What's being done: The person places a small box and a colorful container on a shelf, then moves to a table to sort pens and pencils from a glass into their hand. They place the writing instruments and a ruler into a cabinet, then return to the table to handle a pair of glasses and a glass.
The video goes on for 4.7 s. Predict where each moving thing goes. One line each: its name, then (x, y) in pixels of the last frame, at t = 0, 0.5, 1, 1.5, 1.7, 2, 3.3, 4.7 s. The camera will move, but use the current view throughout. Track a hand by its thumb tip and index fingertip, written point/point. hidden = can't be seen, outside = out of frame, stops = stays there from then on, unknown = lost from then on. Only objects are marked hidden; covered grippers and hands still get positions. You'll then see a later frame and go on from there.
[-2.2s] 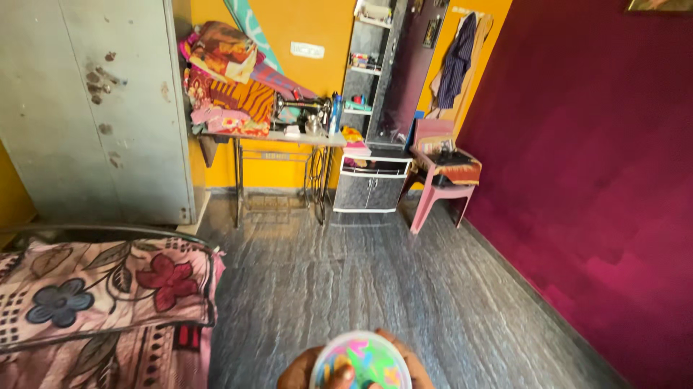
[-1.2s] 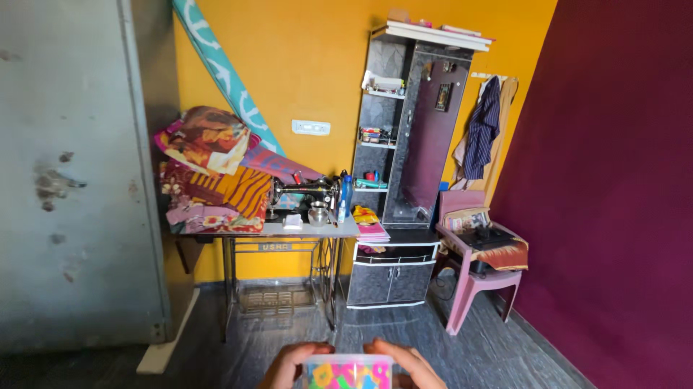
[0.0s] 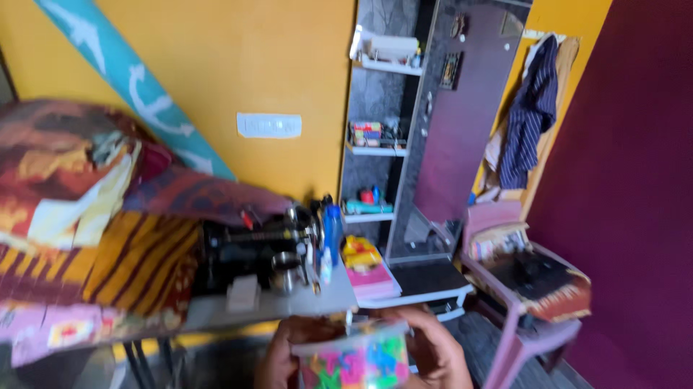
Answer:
clear round plastic container of colorful letters: (353, 360) (322, 206) (386, 63) (392, 24) (392, 32) (390, 35) hidden hidden
left hand: (339, 366)/(334, 340) (310, 215)/(299, 193) (335, 142)/(327, 128) (353, 134)/(346, 116) (350, 133)/(340, 113) (347, 134)/(333, 113) outside unknown
right hand: (386, 366)/(390, 316) (338, 211)/(347, 183) (392, 77)/(396, 51) (398, 30)/(393, 11) (399, 37)/(393, 19) (399, 45)/(393, 21) outside/(103, 371) unknown

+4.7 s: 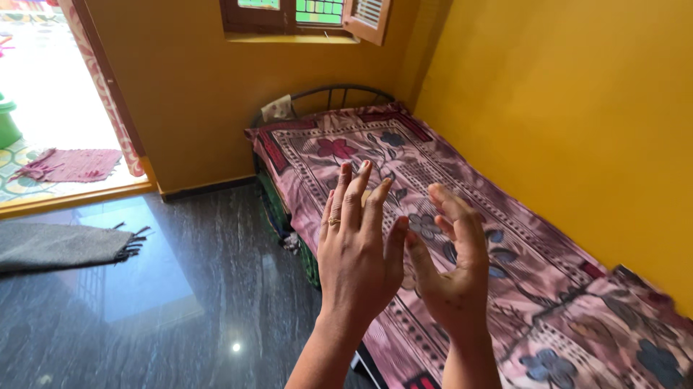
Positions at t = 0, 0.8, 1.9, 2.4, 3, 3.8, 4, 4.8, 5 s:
small brown cardboard box: (361, 204) (361, 204) (351, 209) (272, 139) (38, 234) hidden hidden hidden hidden
left hand: (401, 217)/(384, 181) (303, 121)/(292, 107) (322, 167)/(314, 151) (255, 157)/(266, 129) (58, 264)/(48, 235) unknown
right hand: (411, 236)/(435, 192) (344, 149)/(363, 136) (344, 217)/(369, 200) (278, 164)/(281, 125) (123, 281)/(45, 198) unknown

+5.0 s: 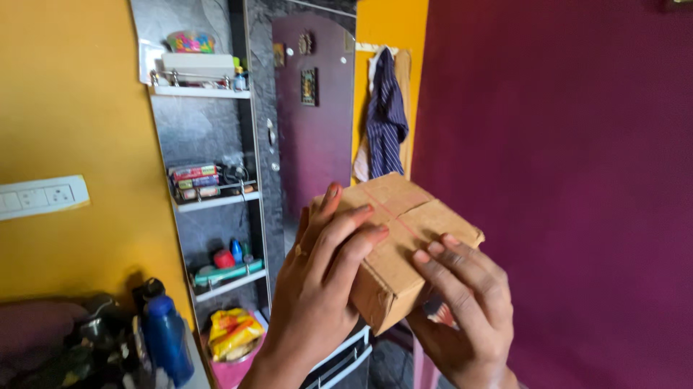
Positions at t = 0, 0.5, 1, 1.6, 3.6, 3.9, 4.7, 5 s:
small brown cardboard box: (394, 246) (353, 85) outside outside outside outside outside outside
left hand: (365, 271)/(379, 230) (329, 123)/(321, 50) (215, 31)/outside outside outside outside outside outside
right hand: (409, 283)/(424, 257) (352, 126)/(366, 79) (318, 21)/outside outside outside outside outside outside

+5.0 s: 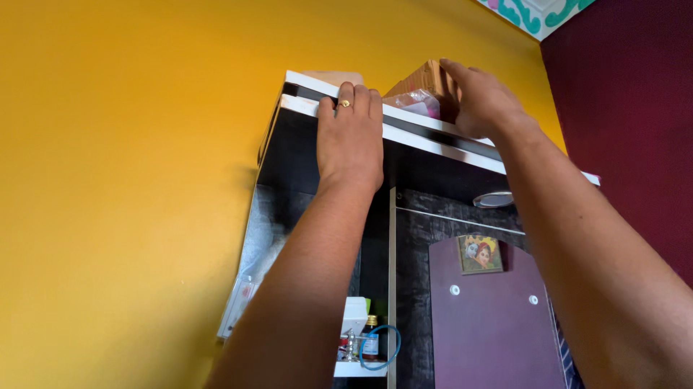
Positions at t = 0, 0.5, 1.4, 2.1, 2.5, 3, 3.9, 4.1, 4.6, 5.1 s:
clear round plastic container of colorful letters: (324, 278) (324, 278) (324, 278) (387, 223) (468, 43) (365, 46) (492, 110) (488, 113) (484, 114) (480, 117)
small brown cardboard box: (422, 86) (404, 88) (419, 94) stops
left hand: (365, 156)/(369, 89) (365, 158)/(368, 91) (319, 191)/(364, 116) (333, 206)/(361, 117) (333, 156)/(330, 70) (323, 151)/(324, 80) (339, 154)/(334, 73) (370, 171)/(383, 89) (374, 168)/(378, 90) (376, 170)/(379, 90)
right hand: (470, 119)/(443, 54) (440, 113)/(417, 82) (338, 266)/(338, 238) (409, 251)/(413, 205) (480, 70)/(505, 9) (380, 69)/(385, 14) (504, 131)/(505, 85) (498, 138)/(497, 95) (489, 126)/(494, 92) (492, 130)/(484, 102)

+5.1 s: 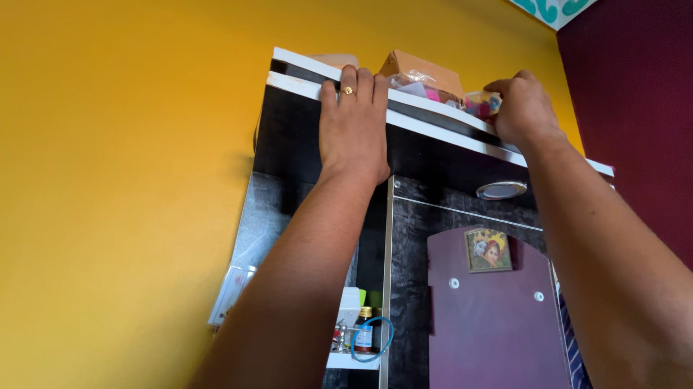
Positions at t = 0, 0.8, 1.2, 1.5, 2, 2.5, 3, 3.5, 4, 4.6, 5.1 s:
left hand: (372, 158)/(374, 74) (374, 160)/(372, 74) (370, 152)/(368, 74) (366, 151)/(362, 80) (360, 161)/(366, 79) (454, 155)/(430, 62) outside unknown
right hand: (497, 119)/(488, 90) (506, 111)/(498, 99) (504, 122)/(494, 112) (539, 130)/(521, 124) (601, 117)/(591, 107) (636, 92)/outside outside unknown

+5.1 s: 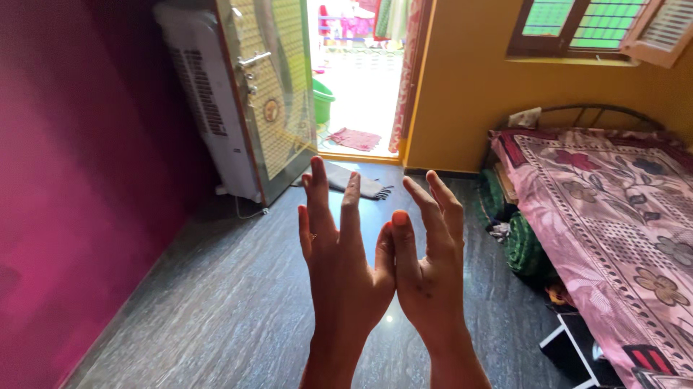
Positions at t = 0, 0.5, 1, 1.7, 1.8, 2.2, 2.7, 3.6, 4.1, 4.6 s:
left hand: (390, 228)/(352, 174) (406, 149)/(378, 110) (393, 124)/(374, 99) (351, 86)/(337, 68) (351, 84)/(342, 77) (380, 82)/(387, 83) (362, 67)/(363, 68) (375, 52)/(381, 43) (376, 46)/(377, 45) (351, 38)/(354, 37)
right hand: (401, 217)/(408, 182) (413, 147)/(419, 127) (402, 115)/(408, 98) (354, 83)/(357, 69) (351, 73)/(353, 61) (407, 50)/(395, 31) (398, 49)/(385, 37) (351, 78)/(352, 75) (353, 74)/(355, 73) (356, 53)/(353, 51)

